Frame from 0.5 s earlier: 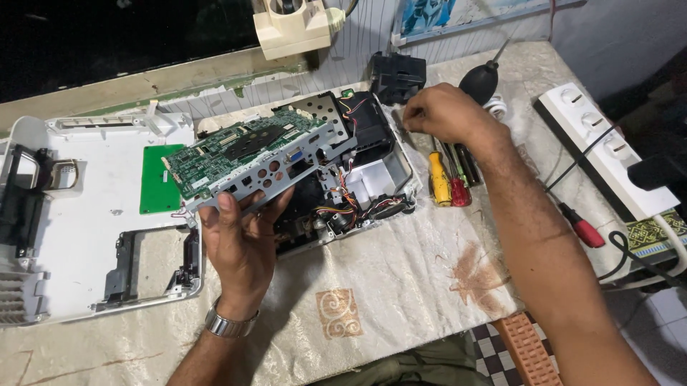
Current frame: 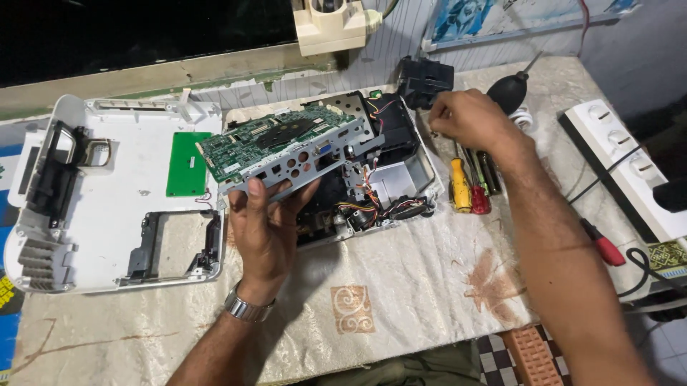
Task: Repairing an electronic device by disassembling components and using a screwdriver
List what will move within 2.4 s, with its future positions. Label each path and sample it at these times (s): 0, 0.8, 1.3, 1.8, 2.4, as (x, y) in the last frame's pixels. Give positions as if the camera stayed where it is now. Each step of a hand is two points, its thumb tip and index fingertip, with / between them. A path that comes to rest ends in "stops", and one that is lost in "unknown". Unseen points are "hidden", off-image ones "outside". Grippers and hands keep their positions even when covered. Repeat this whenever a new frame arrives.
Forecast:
green circuit board with metal port bracket: (288, 148) (267, 155) (265, 154) (267, 156) (277, 157)
right hand: (426, 126)/(434, 119) (334, 146)/(325, 141) (331, 143)/(325, 139) (331, 149)/(333, 144) (329, 153)/(331, 149)

